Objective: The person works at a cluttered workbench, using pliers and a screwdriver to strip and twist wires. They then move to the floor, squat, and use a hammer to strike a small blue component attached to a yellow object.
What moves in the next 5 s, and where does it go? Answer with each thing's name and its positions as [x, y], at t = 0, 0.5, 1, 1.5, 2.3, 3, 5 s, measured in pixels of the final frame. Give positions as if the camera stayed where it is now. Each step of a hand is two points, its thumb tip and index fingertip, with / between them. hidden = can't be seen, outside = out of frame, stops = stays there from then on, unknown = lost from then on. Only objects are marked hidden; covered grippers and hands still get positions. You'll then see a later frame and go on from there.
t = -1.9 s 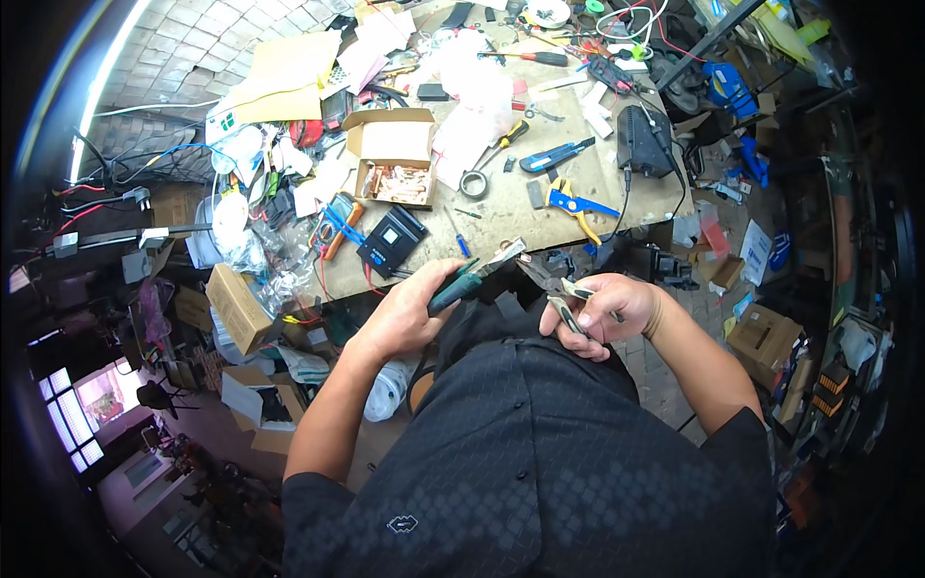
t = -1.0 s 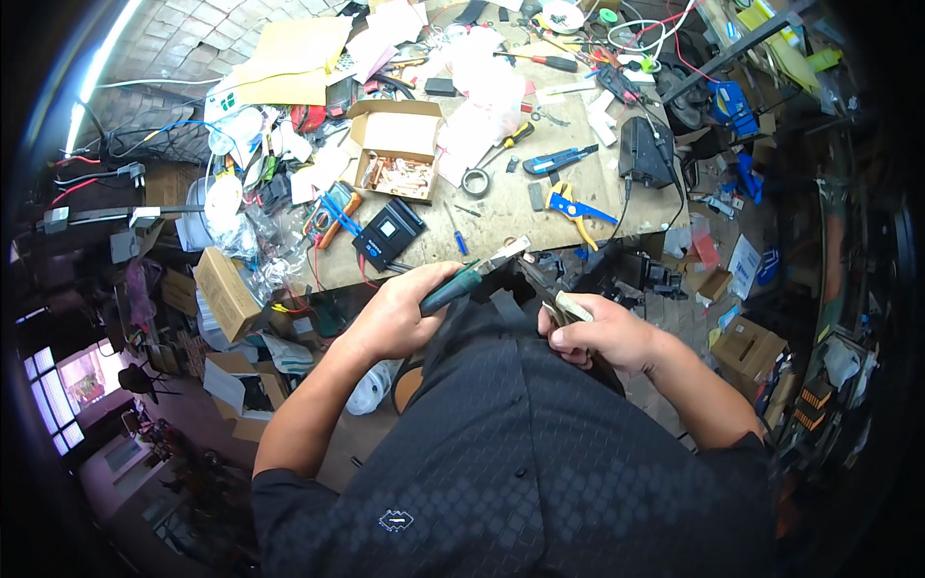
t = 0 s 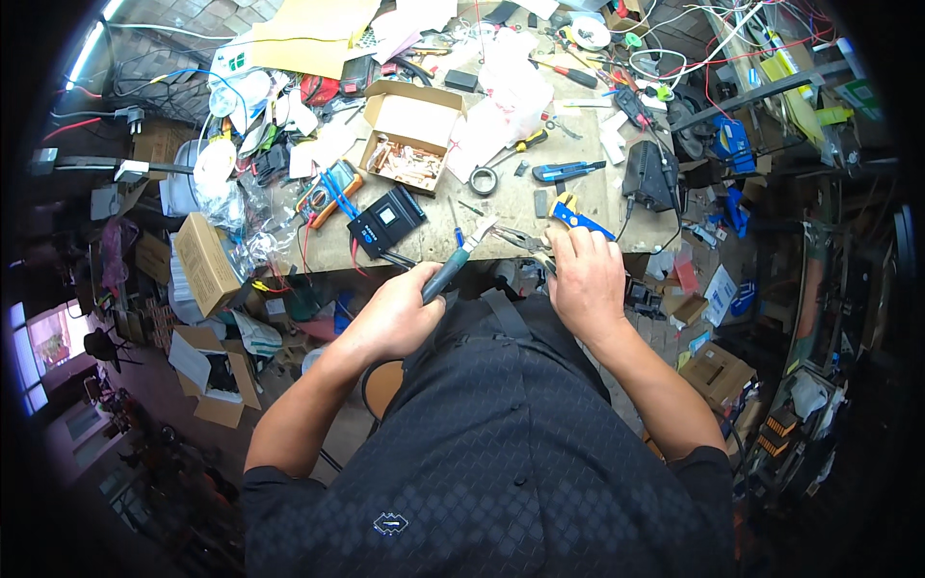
green-handled combination pliers: [455, 262] [453, 265] [450, 264] [447, 257] [439, 264] [433, 245] [404, 280]
pale-handled needle-nose pliers: [538, 249] [534, 256] [534, 252] [532, 251] [526, 269] [523, 258] [520, 212]
small copper cable lug: [493, 221] [490, 227] [489, 226] [489, 222] [484, 241] [480, 225] [440, 247]
left hand: [440, 301]/[443, 277] [444, 302]/[442, 281] [443, 300]/[443, 280] [442, 297]/[442, 278] [434, 313]/[439, 277] [433, 308]/[441, 279] [437, 326]/[434, 285]
right hand: [558, 272]/[554, 234] [551, 279]/[552, 247] [557, 273]/[556, 244] [557, 264]/[554, 246] [546, 293]/[549, 269] [542, 279]/[541, 253] [450, 253]/[456, 250]

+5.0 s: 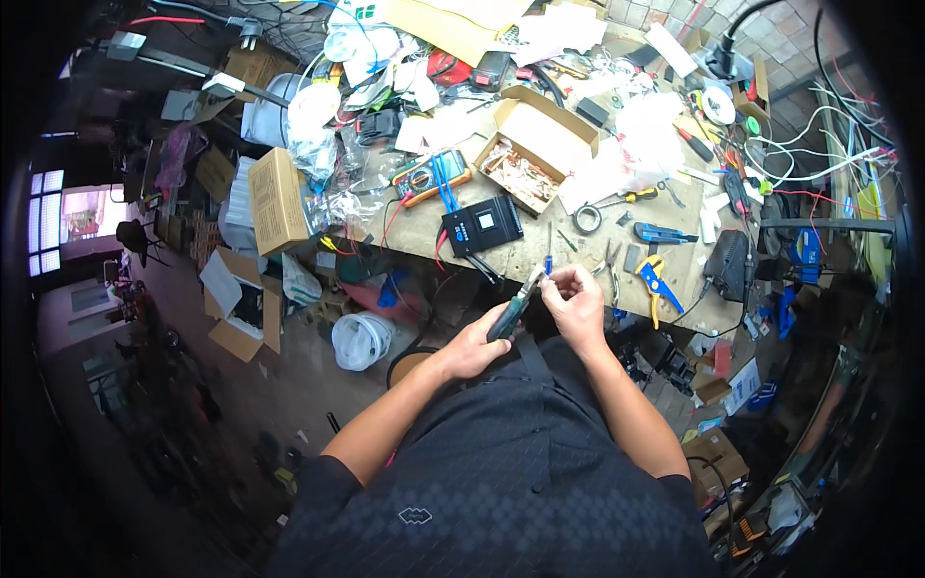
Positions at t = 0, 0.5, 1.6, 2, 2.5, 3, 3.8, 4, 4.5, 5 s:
green-handled combination pliers: [516, 306] [403, 239] [421, 219] stops
short thick blue wire: [444, 185] [444, 185] [445, 184] [450, 174] [445, 189] [515, 264] [531, 314] [513, 316] [503, 313] [495, 297]
small copper cable lug: [543, 276] [583, 278] hidden hidden hidden [584, 244] stops
black and blue charge controller: [483, 227] [483, 227] [483, 227] [483, 227] [482, 264] hidden hidden hidden hidden hidden
left hand: [505, 345]/[515, 305] [416, 263]/[412, 247] [451, 203]/[442, 198] [459, 190]/[457, 199] [452, 212]/[468, 212] [506, 285]/[509, 304] [520, 320]/[519, 323] [505, 323]/[502, 322] [505, 318]/[508, 315] [500, 296]/[501, 307]
right hand: [545, 281]/[551, 280] [588, 279]/[593, 280] [551, 326]/[552, 321] [553, 323]/[554, 318] [571, 288]/[580, 285] [516, 276]/[511, 265] [525, 323]/[526, 314] [520, 315]/[518, 309] [518, 307]/[517, 309] [677, 231]/[681, 254]

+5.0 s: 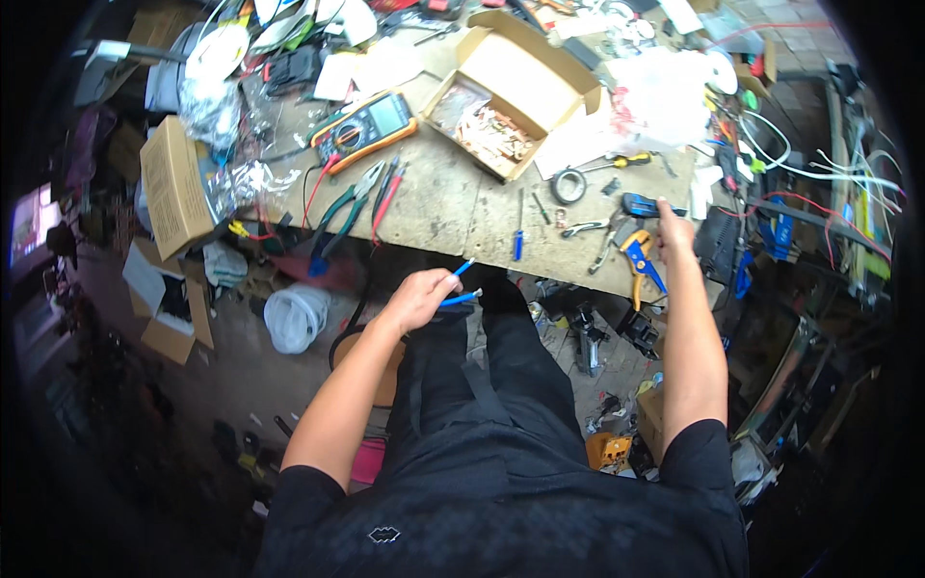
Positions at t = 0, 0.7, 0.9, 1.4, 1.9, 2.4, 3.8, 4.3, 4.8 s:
short thick blue wire: [454, 289] [466, 280] [467, 278] [472, 278] [474, 275] [476, 279] [475, 278] [473, 279] [479, 284]
blue and black utility knife: [649, 207] [528, 294] [507, 292] [497, 285] [494, 283] [496, 281] [488, 274] [487, 275] [492, 281]
left hand: [456, 280]/[456, 290] [472, 267]/[474, 277] [476, 266]/[476, 277] [478, 265]/[471, 277] [478, 265]/[470, 280] [478, 268]/[474, 277] [475, 263]/[476, 275] [476, 262]/[478, 270] [480, 270]/[481, 274]
right hand: [659, 199]/[662, 225] [521, 302]/[540, 298] [502, 301]/[509, 286] [493, 290]/[500, 279] [495, 286]/[499, 285] [496, 283]/[501, 293] [494, 279]/[499, 287] [493, 279]/[500, 288] [497, 285]/[503, 294]

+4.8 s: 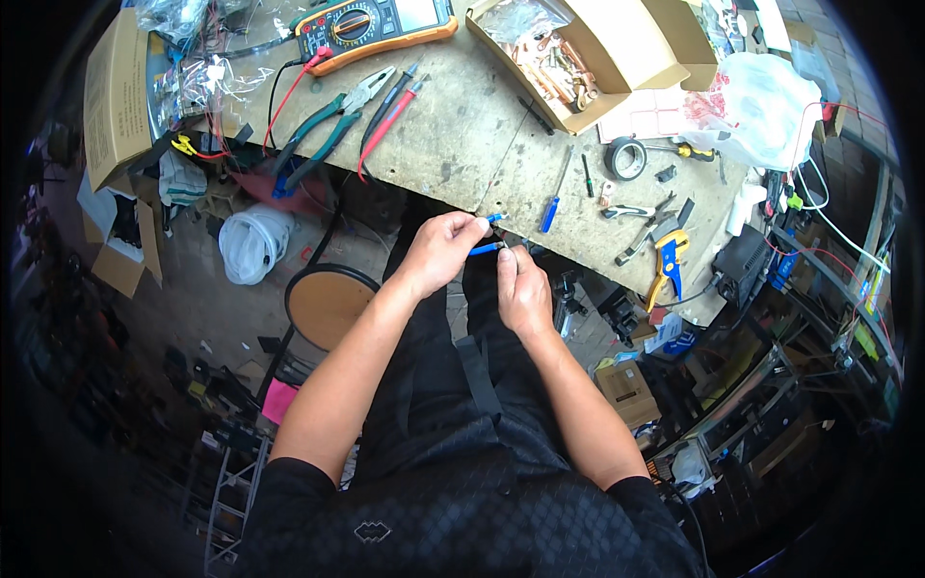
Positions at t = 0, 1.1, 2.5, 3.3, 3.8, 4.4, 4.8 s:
short thick blue wire: [480, 246] [488, 253] [491, 254] [486, 250] [488, 244] [487, 240] [473, 288]
blue and black utility knife: [506, 253] [516, 262] [513, 255] [505, 248] [510, 247] [510, 249] [605, 228]
left hand: [485, 229]/[483, 233] [490, 232]/[482, 232] [489, 231]/[482, 230] [486, 221]/[478, 229] [482, 214]/[477, 230] [482, 209]/[477, 234] [488, 254]/[484, 263]
right hand: [503, 253]/[506, 263] [514, 260]/[516, 268] [508, 252]/[514, 262] [501, 250]/[505, 256] [502, 251]/[506, 259] [509, 255]/[509, 265] [595, 236]/[616, 223]

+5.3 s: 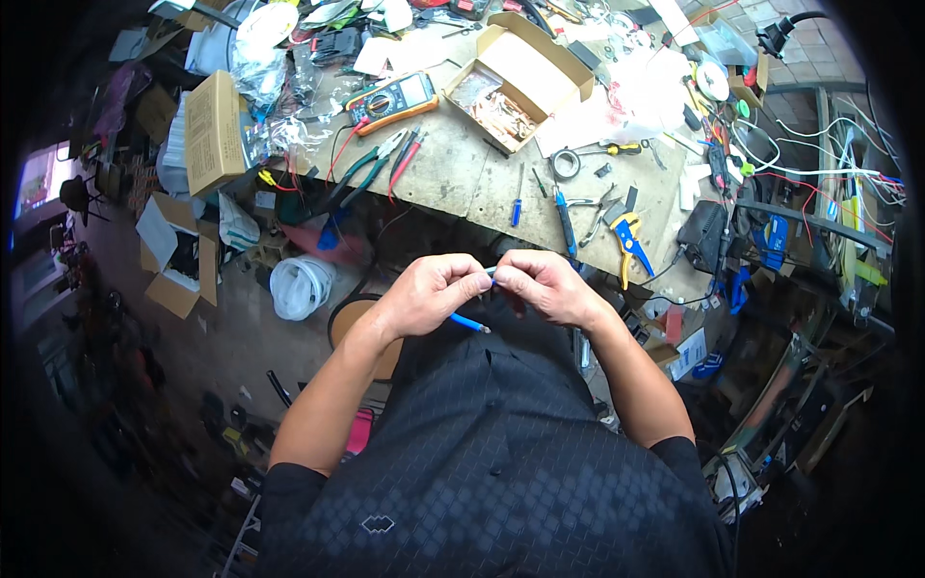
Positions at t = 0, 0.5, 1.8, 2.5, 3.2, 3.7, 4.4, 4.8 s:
short thick blue wire: [462, 312] [464, 340] [457, 393] [446, 410] [430, 404] [411, 403] [346, 381] [248, 330]
left hand: [487, 279]/[483, 291] [486, 311]/[493, 311] [475, 356]/[468, 349] [468, 372]/[448, 365] [447, 371]/[438, 363] [425, 364]/[413, 358] [368, 339]/[359, 327] [255, 292]/[253, 290]
right hand: [499, 272]/[501, 291] [512, 277]/[511, 317] [488, 351]/[504, 338] [474, 359]/[482, 344] [468, 360]/[473, 347] [460, 350]/[473, 343] [401, 338]/[403, 319] [483, 337]/[483, 320]

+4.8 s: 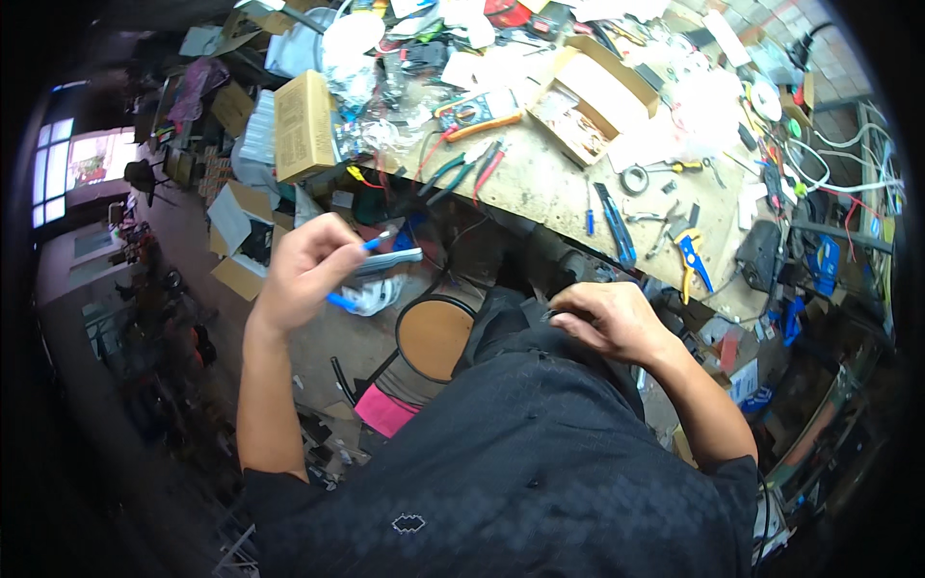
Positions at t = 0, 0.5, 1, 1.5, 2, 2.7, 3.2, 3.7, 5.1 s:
short thick blue wire: [344, 289] [467, 281] [499, 275] [538, 249] [547, 238] [543, 237] [545, 235] [545, 236] [553, 240]
blue and black utility knife: [616, 225] [616, 225] [616, 225] [618, 229] [583, 255] [587, 259] [588, 259] [588, 259] [582, 253]
left hand: [358, 254]/[355, 254] [461, 236]/[446, 248] [510, 284]/[508, 275] [549, 248]/[548, 252] [566, 237]/[553, 245] stops
right hand: [559, 323]/[560, 309] [489, 308]/[484, 265] [538, 264]/[533, 261] [623, 258]/[636, 239] [586, 271]/[596, 268] [589, 270]/[596, 275] [588, 268]/[596, 275] [586, 267]/[597, 279] [581, 258]/[590, 277]

